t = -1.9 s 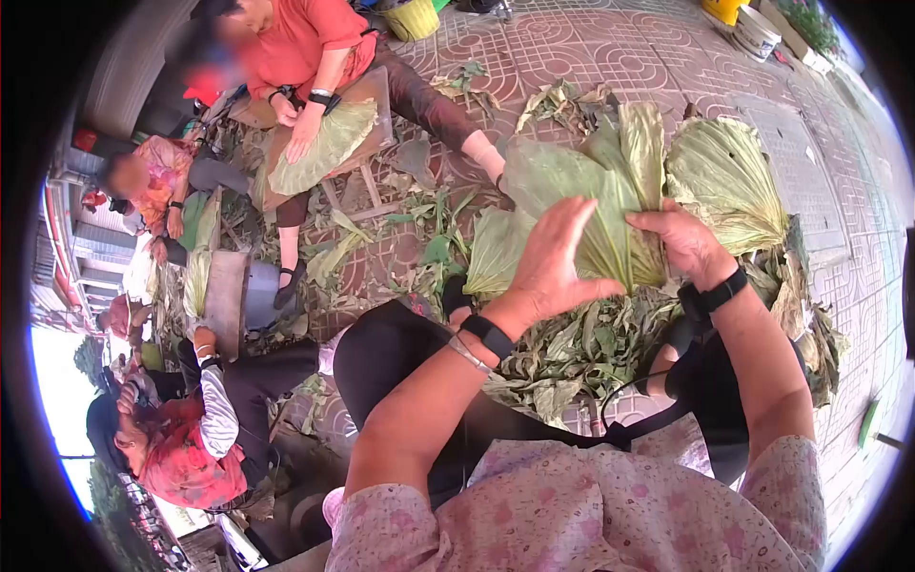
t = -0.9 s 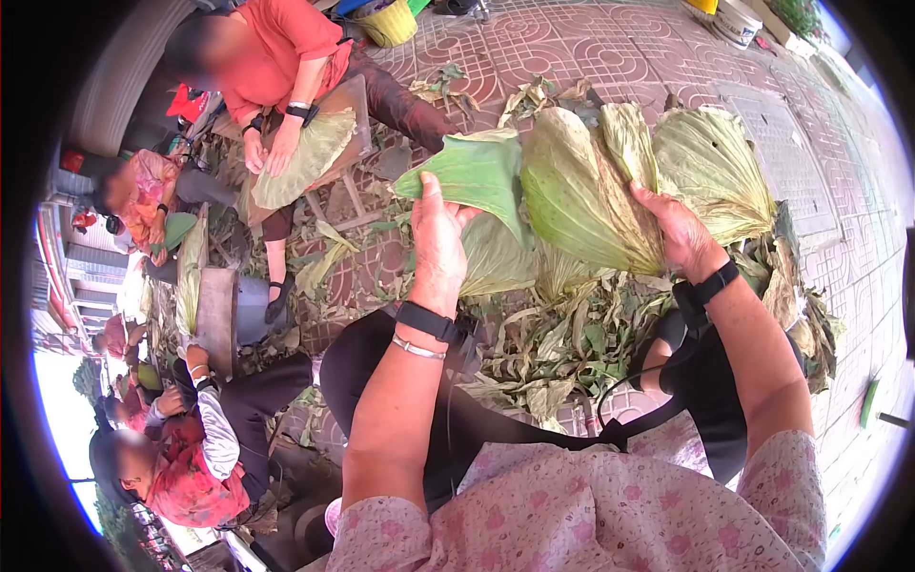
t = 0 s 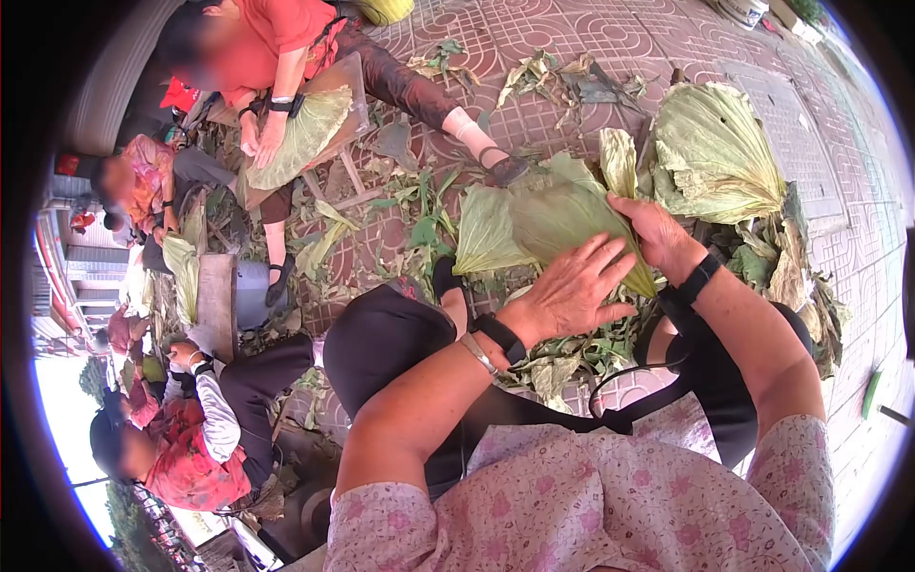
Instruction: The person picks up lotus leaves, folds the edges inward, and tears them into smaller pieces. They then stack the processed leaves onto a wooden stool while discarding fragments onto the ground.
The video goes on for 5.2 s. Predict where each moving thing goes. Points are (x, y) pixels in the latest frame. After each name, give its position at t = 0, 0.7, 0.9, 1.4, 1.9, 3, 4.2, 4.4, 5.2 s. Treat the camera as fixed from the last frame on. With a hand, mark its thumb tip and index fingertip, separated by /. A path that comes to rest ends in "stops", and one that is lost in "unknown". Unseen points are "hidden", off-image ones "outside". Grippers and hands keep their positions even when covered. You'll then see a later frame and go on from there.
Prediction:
bunch of folded lotus leaves: (579, 214) (575, 265) (576, 237) (708, 143) (716, 143) (705, 138) (718, 141) stops
folded green lotus leaf with pale underside: (486, 229) (486, 229) (486, 229) (486, 229) (486, 229) (486, 229) (492, 220) (500, 215) (590, 185)
left hand: (625, 293)/(630, 250) (561, 224)/(567, 213) (550, 210)/(548, 170) (563, 227)/(559, 183) (580, 246)/(579, 205) (583, 266)/(581, 232) (408, 201)/(389, 173) (431, 200)/(409, 176) (567, 202)/(555, 173)
right hand: (610, 195)/(596, 205) (587, 266)/(575, 259) (596, 252)/(588, 239) (736, 148)/(732, 150) (758, 135)/(769, 145) (728, 136)/(744, 125) (506, 270)/(505, 265) (514, 252)/(515, 251) (654, 171)/(638, 156)

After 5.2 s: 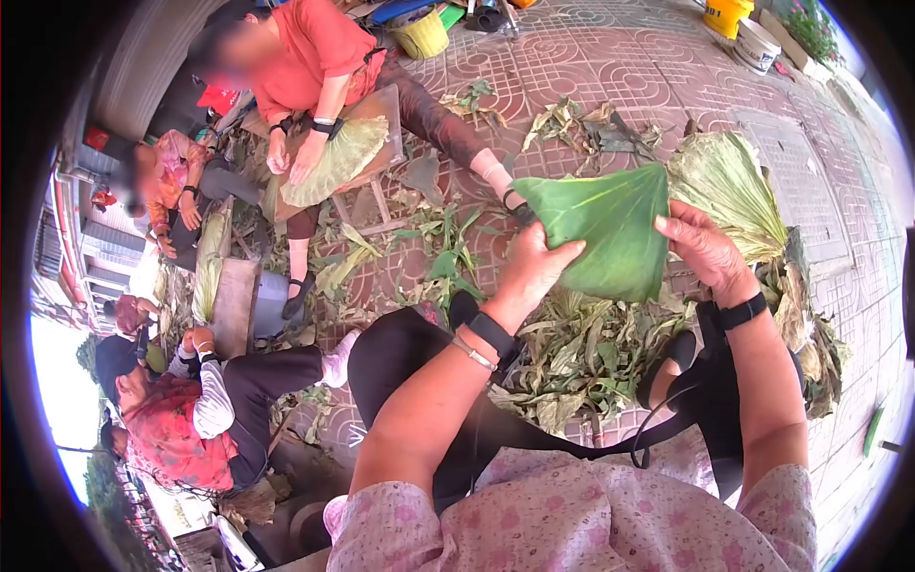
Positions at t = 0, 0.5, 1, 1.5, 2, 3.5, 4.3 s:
folded green lotus leaf with pale underside: (603, 229) (628, 172) (596, 259) (609, 220) (620, 188) (632, 215) (621, 255)
left hand: (583, 245)/(574, 218) (530, 202)/(541, 232) (566, 243)/(569, 231) (581, 243)/(595, 221) (558, 220)/(557, 209) (574, 236)/(576, 226) (597, 240)/(595, 230)
right hand: (660, 218)/(647, 205) (683, 192)/(681, 187) (614, 305)/(602, 294) (621, 248)/(588, 250) (656, 215)/(651, 194) (673, 202)/(680, 196) (623, 245)/(622, 243)

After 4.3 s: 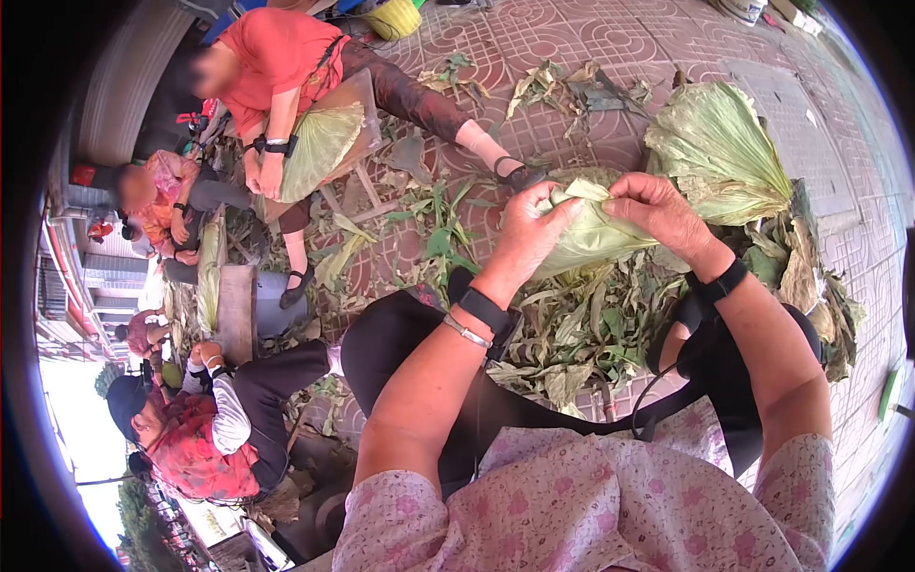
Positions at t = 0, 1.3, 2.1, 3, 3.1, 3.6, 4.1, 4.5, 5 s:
folded green lotus leaf with pale underside: (593, 226) (605, 223) (588, 206) (606, 234) (606, 235) (602, 244) (603, 246) (604, 243) (604, 238)
left hand: (581, 206)/(579, 195) (564, 196)/(572, 198) (571, 207)/(577, 195) (589, 219)/(589, 231) (590, 220)/(591, 232) (590, 219)/(586, 235) (595, 223)/(585, 239) (594, 225)/(577, 243) (581, 213)/(569, 232)
right hand: (611, 209)/(610, 206) (619, 191)/(607, 182) (633, 193)/(615, 156) (602, 205)/(596, 200) (602, 201)/(598, 199) (599, 208)/(594, 206) (596, 213)/(594, 210) (591, 211)/(590, 213) (588, 202)/(588, 201)

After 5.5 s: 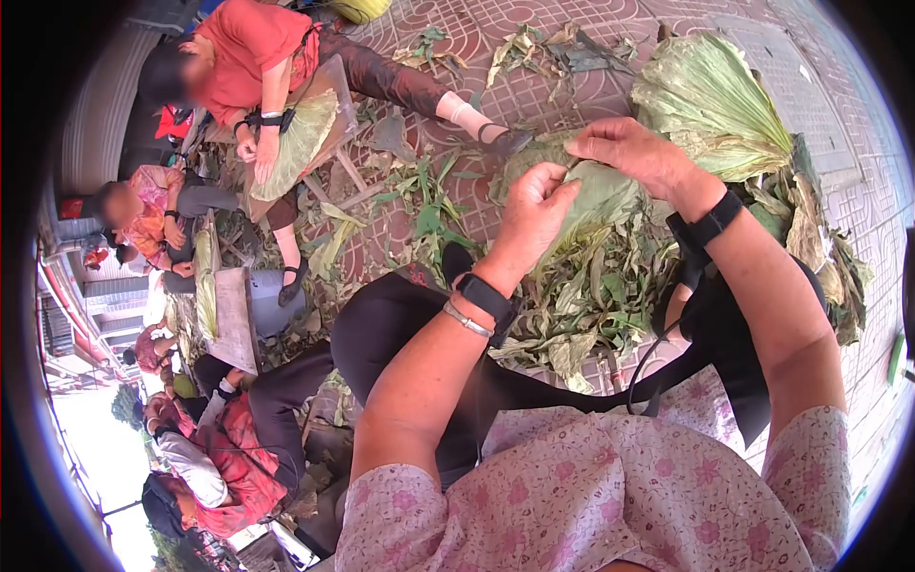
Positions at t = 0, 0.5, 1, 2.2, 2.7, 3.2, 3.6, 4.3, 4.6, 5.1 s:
left hand: (579, 185)/(574, 183) (578, 191)/(573, 194) (575, 190)/(573, 188) (575, 187)/(575, 190) (592, 199)/(587, 191) (583, 204)/(576, 205) (582, 197)/(577, 192) (585, 200)/(578, 199) (585, 199)/(577, 199) (585, 190)/(579, 188)
right hand: (574, 154)/(576, 157) (578, 175)/(580, 174) (573, 173)/(571, 171) (570, 174)/(570, 173) (571, 175)/(570, 171) (574, 183)/(573, 180) (580, 181)/(577, 177) (577, 184)/(577, 182) (575, 181)/(575, 179) (577, 169)/(575, 168)

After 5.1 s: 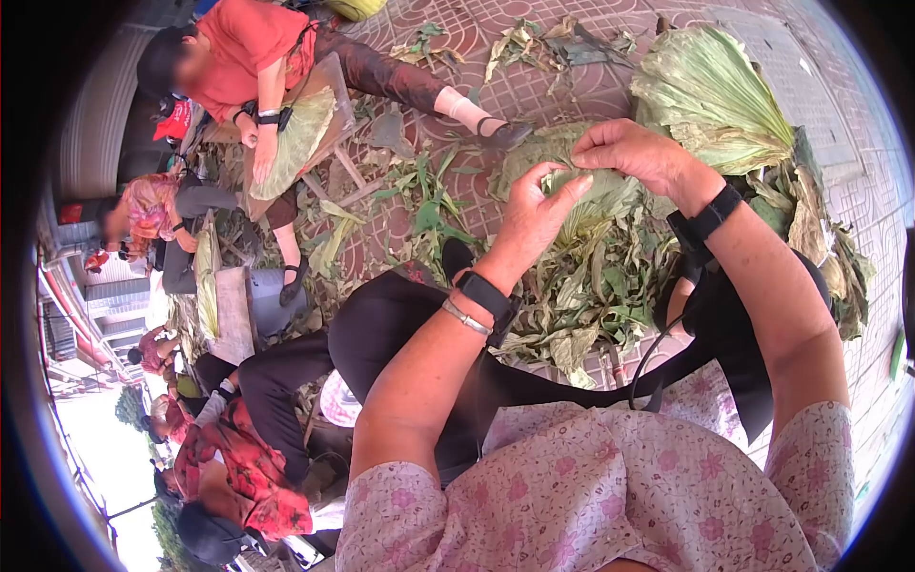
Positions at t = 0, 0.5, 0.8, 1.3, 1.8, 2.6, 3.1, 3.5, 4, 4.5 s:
folded green lotus leaf with pale underside: (600, 192) (589, 199) (593, 195) (591, 194) (594, 192) (594, 200) (585, 196) (583, 198) (572, 191) (568, 205)
left hand: (584, 183)/(578, 181) (579, 186)/(576, 185) (571, 182)/(566, 178) (577, 188)/(573, 181) (572, 179)/(567, 174) (582, 188)/(576, 186) (575, 189)/(566, 183) (567, 185)/(560, 183) (558, 176)/(555, 175) (572, 184)/(566, 181)
right hand: (575, 162)/(573, 161) (569, 165)/(567, 166) (574, 164)/(574, 164) (569, 173)/(571, 171) (576, 162)/(575, 158) (574, 166)/(570, 155) (577, 171)/(564, 155) (573, 168)/(566, 149) (568, 161)/(559, 145) (570, 167)/(558, 151)

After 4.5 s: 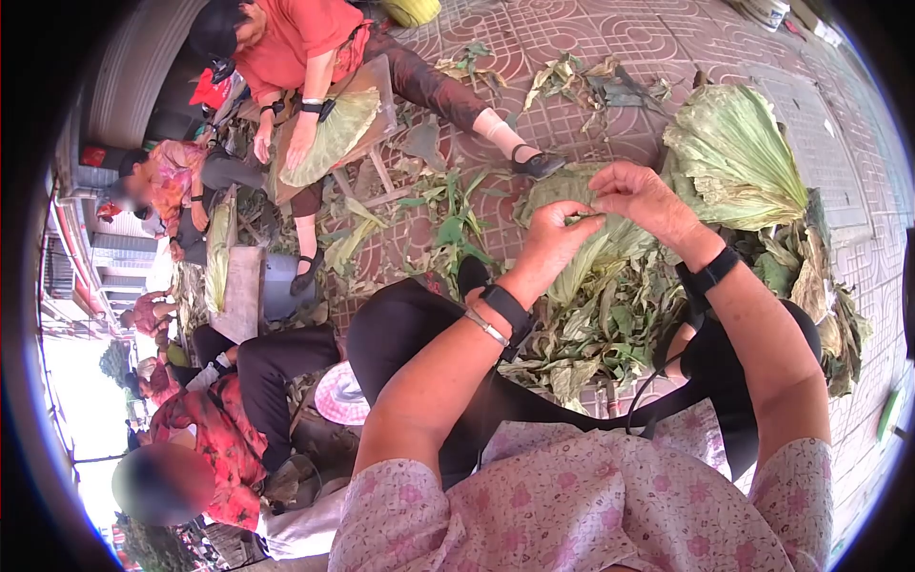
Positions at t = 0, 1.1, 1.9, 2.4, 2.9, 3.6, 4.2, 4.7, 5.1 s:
folded green lotus leaf with pale underside: (595, 240) (600, 235) (612, 241) (623, 242) (616, 248) (622, 236) (617, 241) (617, 241) (612, 249)
right hand: (602, 205)/(593, 189) (605, 198)/(594, 182) (622, 226)/(602, 208) (614, 207)/(602, 196) (611, 225)/(598, 212) (609, 201)/(608, 190) (611, 216)/(603, 201) (607, 215)/(612, 212) (605, 216)/(609, 212)

